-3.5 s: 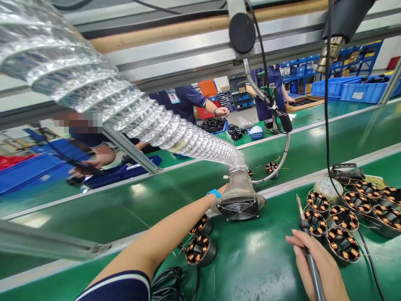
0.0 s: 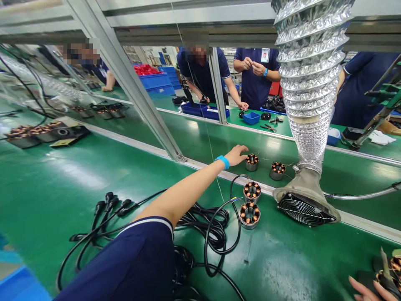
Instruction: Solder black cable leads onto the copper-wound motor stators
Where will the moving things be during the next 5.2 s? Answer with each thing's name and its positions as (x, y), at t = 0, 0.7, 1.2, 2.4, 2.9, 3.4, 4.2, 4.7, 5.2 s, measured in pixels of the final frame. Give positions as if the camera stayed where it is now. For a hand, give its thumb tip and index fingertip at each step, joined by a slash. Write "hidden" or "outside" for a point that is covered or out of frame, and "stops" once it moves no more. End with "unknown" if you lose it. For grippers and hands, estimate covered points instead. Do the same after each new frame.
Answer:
soldering iron: hidden hidden hidden outside hidden hidden (342, 272) (346, 287) (346, 275)
pair of wired copper-wound stators: (251, 206) (251, 206) (251, 206) (251, 206) (253, 205) (254, 208) (286, 168) (228, 176) (228, 176)
pair of copper-wound stators: (264, 166) (262, 166) (255, 156) hidden hidden hidden hidden hidden hidden
bundle of black power cables: (204, 222) (204, 222) (204, 222) (204, 222) (204, 222) (204, 222) (204, 222) (204, 222) (211, 196)
left hand: (247, 158)/(249, 154) (261, 176)/(265, 164) (261, 163)/(257, 163) (278, 224)/(282, 218) (252, 206)/(254, 193) (256, 208)/(257, 196) (294, 171)/(291, 166) (217, 179)/(215, 172) (201, 181)/(202, 177)

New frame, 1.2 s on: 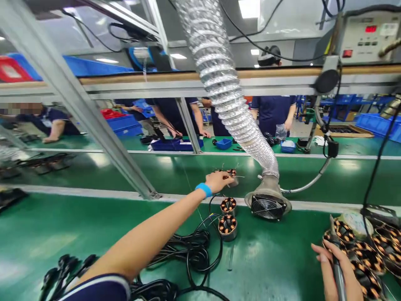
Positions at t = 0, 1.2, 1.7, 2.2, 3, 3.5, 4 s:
soldering iron: hidden (379, 295) hidden hidden (297, 244) (298, 252) (300, 246)
pair of wired copper-wound stators: (228, 219) (228, 219) (228, 220) (229, 221) (252, 179) (199, 196) (199, 196)
bundle of black power cables: (185, 247) (185, 247) (185, 247) (185, 247) (185, 247) (185, 247) (182, 222)
left hand: (232, 181)/(230, 182) (249, 226)/(253, 221) (230, 221)/(231, 209) (235, 222)/(235, 212) (263, 180)/(260, 177) (194, 206)/(192, 200) (178, 211)/(179, 207)

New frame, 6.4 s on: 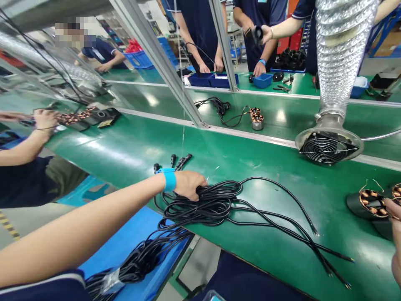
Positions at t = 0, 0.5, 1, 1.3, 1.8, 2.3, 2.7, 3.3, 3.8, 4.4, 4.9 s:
soldering iron: hidden hidden outside (393, 223) (345, 213) (333, 199) (339, 202) (341, 202) (344, 203) (384, 218) (378, 215)
copper-wound motor stator: (367, 203) (367, 203) (367, 203) (366, 204) (322, 197) (319, 195) (322, 197) (326, 195) (328, 196) stops
coiled black power cable: (210, 192) (226, 164) stops
bunch of black power cables: (194, 211) (204, 206) (212, 211) (191, 195) stops
left hand: (195, 200)/(200, 195) (212, 156)/(218, 146) (279, 216)/(274, 216) (293, 219)/(288, 214) (300, 175)/(297, 181) (318, 189)/(308, 194) (321, 196)/(309, 195) (314, 191)/(308, 197) (306, 201)/(307, 202) (309, 200)/(307, 203) (318, 201)/(312, 199)

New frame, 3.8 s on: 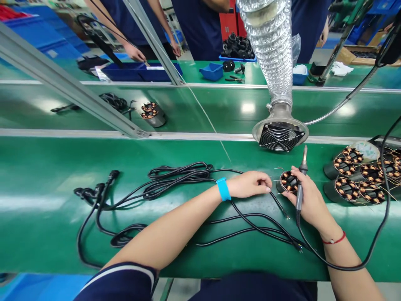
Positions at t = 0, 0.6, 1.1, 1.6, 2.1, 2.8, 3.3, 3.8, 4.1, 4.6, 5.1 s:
soldering iron: (301, 184) (327, 194) (322, 193) (313, 200) (314, 205) (317, 208) (311, 206) (310, 206) (311, 205) (311, 203) (309, 195)
left hand: (271, 192)/(273, 193) (271, 194)/(270, 197) (277, 194)/(273, 192) (281, 190)/(272, 202) (288, 200)/(279, 204) (265, 171)/(266, 177) stops
right hand: (283, 191)/(288, 172) (304, 191)/(311, 174) (297, 188)/(307, 174) (288, 195)/(299, 178) (289, 198)/(299, 186) (302, 200)/(302, 194) (297, 199)/(297, 194) (296, 200)/(297, 193) (297, 199)/(298, 192) (298, 199)/(300, 191) (296, 193)/(303, 179)

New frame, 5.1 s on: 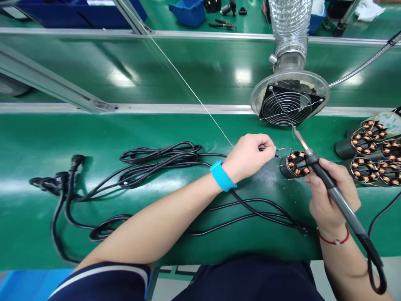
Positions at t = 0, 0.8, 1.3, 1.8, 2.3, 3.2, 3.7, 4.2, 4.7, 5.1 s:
soldering iron: (327, 182) (304, 171) (311, 173) (312, 174) (303, 166) (331, 218) (328, 218) (325, 218) (324, 202) (311, 183)
coiled black power cable: (158, 162) (144, 166) (144, 166) (147, 166) (149, 166) (158, 167) (159, 166) (159, 166) (156, 166) (151, 167)
left hand: (270, 150)/(270, 157) (274, 151)/(273, 154) (278, 159)/(280, 167) (275, 162)/(275, 168) (272, 159)/(270, 165) (271, 161)/(270, 168) (271, 161)/(271, 167) (272, 160)/(271, 167) (272, 159)/(272, 165) (275, 160)/(275, 165)
right hand: (308, 180)/(320, 163) (287, 163)/(293, 144) (287, 165)/(301, 144) (289, 165)/(300, 144) (288, 160)/(295, 140) (308, 203)/(312, 195) (304, 203)/(310, 196) (303, 204)/(309, 197) (303, 192)/(315, 178) (293, 171)/(299, 149)

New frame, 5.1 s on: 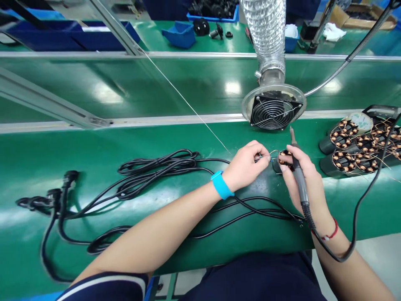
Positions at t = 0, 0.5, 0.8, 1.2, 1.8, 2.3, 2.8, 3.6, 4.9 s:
soldering iron: (299, 174) (297, 171) (301, 172) (301, 176) (323, 180) (316, 215) (314, 214) (311, 197) (296, 169)
copper-wound motor stator: (283, 161) (285, 160) (285, 161) (283, 162) (288, 161) (288, 161) (288, 161) (288, 161) (284, 176)
coiled black power cable: (155, 171) (149, 172) (148, 171) (152, 171) (160, 171) (165, 171) (166, 171) (166, 171) (160, 171)
left hand: (267, 158)/(268, 163) (273, 161)/(282, 162) (274, 165)/(282, 159) (269, 163)/(271, 170) (271, 166)/(272, 170) (270, 167)/(272, 170) (271, 167)/(272, 170) (272, 167)/(273, 171) (269, 161)/(264, 165)
right hand: (283, 166)/(286, 147) (281, 167)/(288, 146) (281, 163)/(290, 145) (283, 175)/(282, 154) (303, 177)/(310, 154) (301, 208)/(302, 201) (297, 206)/(299, 200) (297, 196)/(308, 181) (286, 163)/(282, 148)

